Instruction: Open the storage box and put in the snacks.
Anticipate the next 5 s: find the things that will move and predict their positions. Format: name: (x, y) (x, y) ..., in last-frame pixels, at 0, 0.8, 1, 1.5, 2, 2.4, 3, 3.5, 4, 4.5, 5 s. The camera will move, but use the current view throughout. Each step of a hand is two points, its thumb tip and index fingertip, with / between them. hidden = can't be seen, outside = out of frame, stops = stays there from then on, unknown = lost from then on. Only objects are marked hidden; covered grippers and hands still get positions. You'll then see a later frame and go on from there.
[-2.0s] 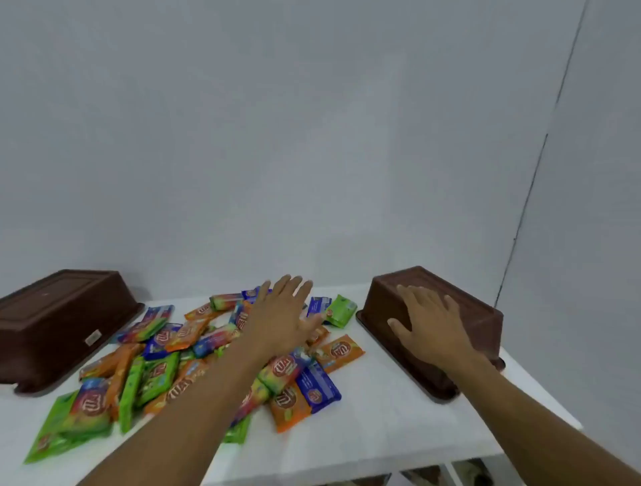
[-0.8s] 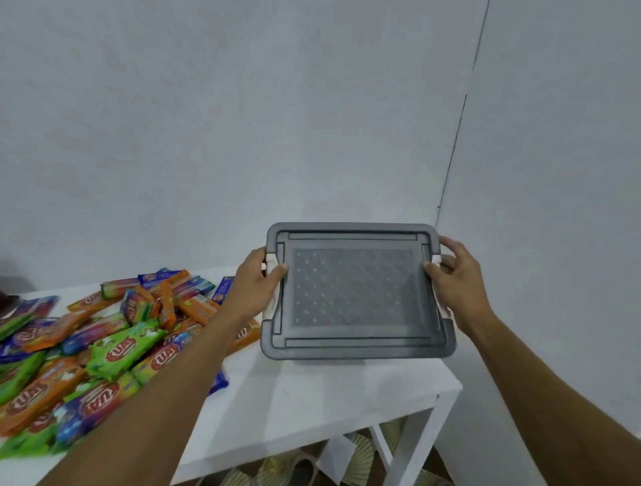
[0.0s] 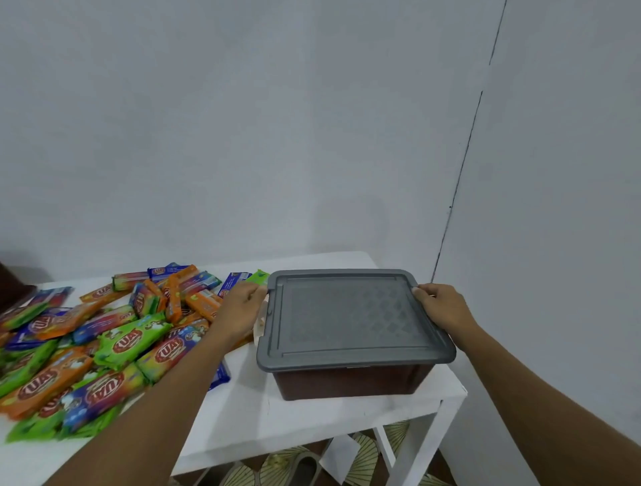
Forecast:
brown storage box: (353, 373) (352, 329) stops
gray box lid: (353, 318) (331, 224) (328, 255) (332, 274) (327, 268) stops
green snack packet: (258, 278) (258, 278) (258, 278) (259, 284) (213, 271) (177, 288) (167, 281) (265, 251) (318, 334) (309, 334) (309, 334)
orange snack packet: (205, 304) (205, 304) (205, 304) (205, 304) (205, 304) (206, 302) (222, 271) (329, 275) (363, 333) stops
left hand: (264, 284)/(272, 297) (253, 198)/(266, 223) (274, 231)/(276, 250) (274, 273)/(265, 265) (211, 258)/(211, 264) (183, 289)/(185, 269) (171, 300)/(173, 264) (269, 271)/(276, 239) (313, 351)/(317, 320) (315, 313)/(307, 298) (147, 349)/(148, 317)
right hand: (417, 290)/(412, 291) (393, 206)/(390, 214) (384, 252)/(379, 251) (369, 266)/(371, 267) (290, 250)/(286, 247) (222, 311)/(231, 302) (232, 268)/(230, 269) (329, 295)/(324, 271) (369, 343)/(360, 321) (350, 316)/(347, 307) (209, 323)/(199, 314)

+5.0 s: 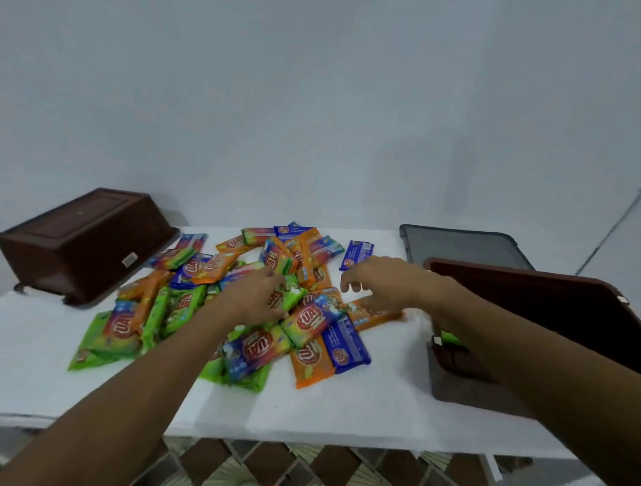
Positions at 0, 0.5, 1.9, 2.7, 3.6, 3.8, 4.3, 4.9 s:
rainbow snack packet: (312, 316) (310, 312) (546, 348) (533, 378) stops
rainbow snack packet: (256, 348) (256, 348) (491, 315) (463, 365) stops
green snack packet: (283, 298) (283, 298) (283, 298) (283, 298) (239, 282) (220, 286) (277, 254) (486, 310)
green snack packet: hidden hidden hidden (305, 281) (270, 290) (264, 292) (340, 261) (531, 331)
left hand: (287, 311)/(284, 278) (305, 335)/(300, 294) (495, 346)/(498, 299) (485, 352)/(484, 329) (236, 306)/(240, 258) (223, 309)/(226, 259) (278, 278)/(282, 235) (473, 327)/(484, 289)
right hand: (356, 300)/(344, 288) (323, 336)/(323, 291) (568, 370)/(542, 333) (536, 341)/(528, 339) (290, 301)/(278, 279) (268, 310)/(259, 274) (334, 282)/(335, 245) (539, 347)/(527, 317)

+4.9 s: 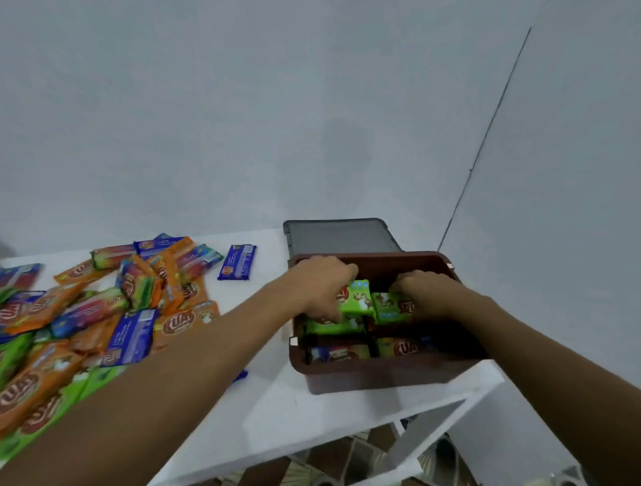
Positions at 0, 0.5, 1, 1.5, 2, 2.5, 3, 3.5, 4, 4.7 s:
green snack packet: (351, 299) (353, 317) (341, 314) stops
rainbow snack packet: (89, 312) (89, 312) (89, 312) (93, 307) (97, 303) (63, 303) (133, 275) (335, 287) (352, 348) (343, 350)
rainbow snack packet: (135, 282) (135, 282) (135, 282) (135, 282) (129, 282) (153, 289) (219, 259) (402, 310) (401, 343) (408, 343)
left hand: (341, 318)/(349, 278) (342, 335)/(345, 302) (342, 284)/(322, 278) (118, 327)/(110, 308) (90, 311)/(90, 289) (75, 317)/(70, 286) (138, 290)/(138, 258) (344, 308)/(343, 271) (343, 352)/(354, 340) (253, 285)/(259, 277)
right hand: (398, 321)/(390, 295) (402, 326)/(391, 294) (370, 291)/(376, 284) (187, 293)/(191, 286) (118, 306)/(119, 268) (139, 316)/(147, 269) (192, 282)/(207, 236) (403, 330)/(384, 294) (416, 350)/(390, 332) (328, 288)/(328, 286)

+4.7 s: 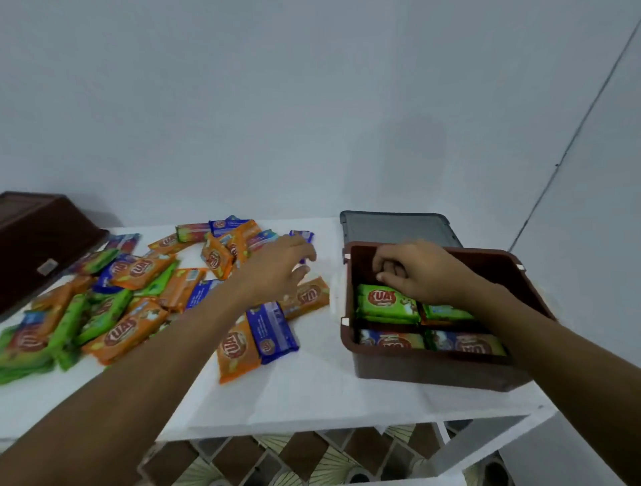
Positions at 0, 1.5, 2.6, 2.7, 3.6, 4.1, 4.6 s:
orange snack packet: (304, 297) (344, 242) (439, 300) (441, 301) (451, 298) stops
orange snack packet: hidden (279, 241) (402, 299) (402, 300) (392, 297) stops
blue snack packet: (271, 331) (271, 331) (271, 331) (271, 331) (271, 331) (267, 324) (282, 299)
blue snack packet: (201, 294) (201, 294) (201, 294) (201, 294) (201, 294) (200, 285) (197, 278)
left hand: (308, 267)/(313, 259) (282, 266)/(279, 225) (393, 313)/(406, 273) (394, 312)/(405, 271) (222, 302)/(208, 282) (201, 282)/(197, 276) (213, 289)/(200, 259)
right hand: (380, 276)/(379, 274) (337, 266)/(344, 222) (445, 312)/(435, 286) (448, 315)/(440, 292) (265, 305)/(262, 290) (267, 355)/(268, 306) (274, 279)/(283, 277)

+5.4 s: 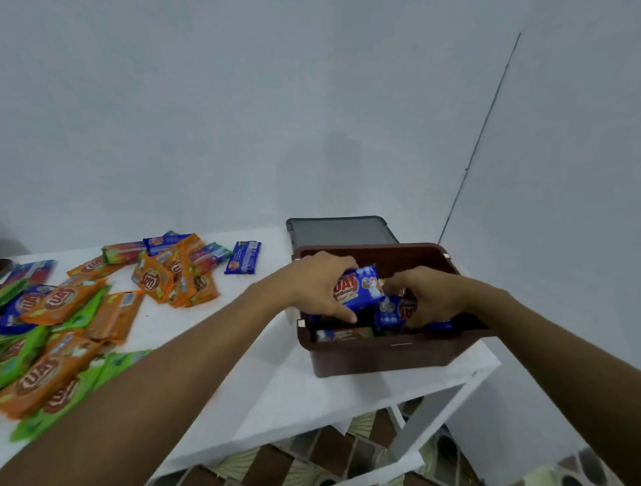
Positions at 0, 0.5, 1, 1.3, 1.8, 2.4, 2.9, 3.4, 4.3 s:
blue snack packet: (403, 313) (405, 326) (413, 325) stops
blue snack packet: (351, 291) (357, 330) (348, 331) stops
orange snack packet: (184, 363) (184, 363) (184, 363) (184, 363) (181, 373) (223, 288) (394, 280) (393, 286) hidden
orange snack packet: (45, 372) (45, 372) (45, 372) (45, 372) (87, 351) (165, 281) (348, 272) (353, 288) (340, 287)
left hand: (361, 320)/(358, 275) (351, 333)/(361, 314) (343, 294)/(343, 278) (228, 312)/(228, 291) (87, 367)/(89, 336) (176, 307)/(167, 257) (352, 288)/(354, 258) (344, 305)/(359, 269) (294, 278)/(293, 263)
right hand: (404, 325)/(382, 293) (417, 330)/(382, 314) (369, 289)/(362, 287) (270, 280)/(266, 279) (162, 406)/(184, 336) (225, 318)/(222, 253) (398, 301)/(386, 268) (403, 297)/(389, 268) (325, 266)/(321, 267)

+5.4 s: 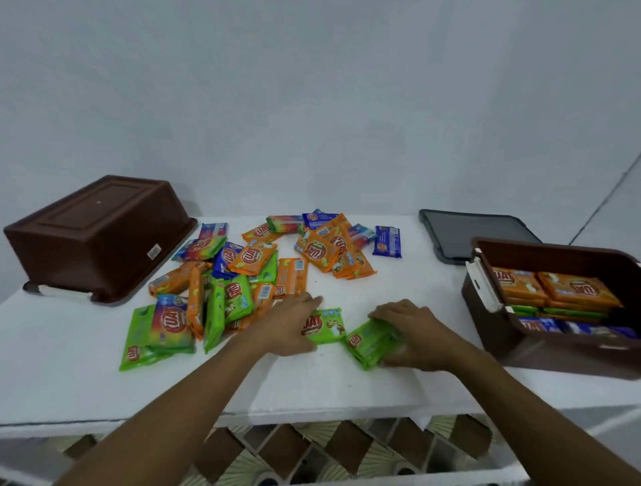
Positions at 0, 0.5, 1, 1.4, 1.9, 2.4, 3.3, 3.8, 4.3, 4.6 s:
brown storage box: (556, 306) (556, 306) (556, 306) (556, 306) (556, 306) (556, 306) (504, 308) (510, 308) (504, 308) (504, 308)
green snack packet: (319, 326) (326, 317) (329, 316) (383, 259) (563, 286) (530, 325) (466, 325) stops
green snack packet: (373, 342) (386, 315) (381, 314) (441, 258) (604, 310) (591, 330) (529, 328) (532, 330) (542, 331) (542, 331)
left hand: (319, 343)/(321, 291) (325, 331)/(329, 293) (332, 334)/(327, 276) (394, 282)/(389, 235) (571, 305)/(567, 271) (560, 326)/(537, 313) (505, 323)/(471, 314) (502, 319)/(476, 317) (477, 306)/(466, 271) (480, 309)/(462, 275)
right hand: (377, 361)/(367, 312) (389, 296)/(384, 300) (375, 329)/(375, 290) (439, 277)/(439, 233) (621, 325)/(592, 290) (602, 334)/(585, 321) (536, 330)/(514, 314) (537, 326)/(517, 315) (520, 311)/(535, 287) (517, 310)/(531, 287)

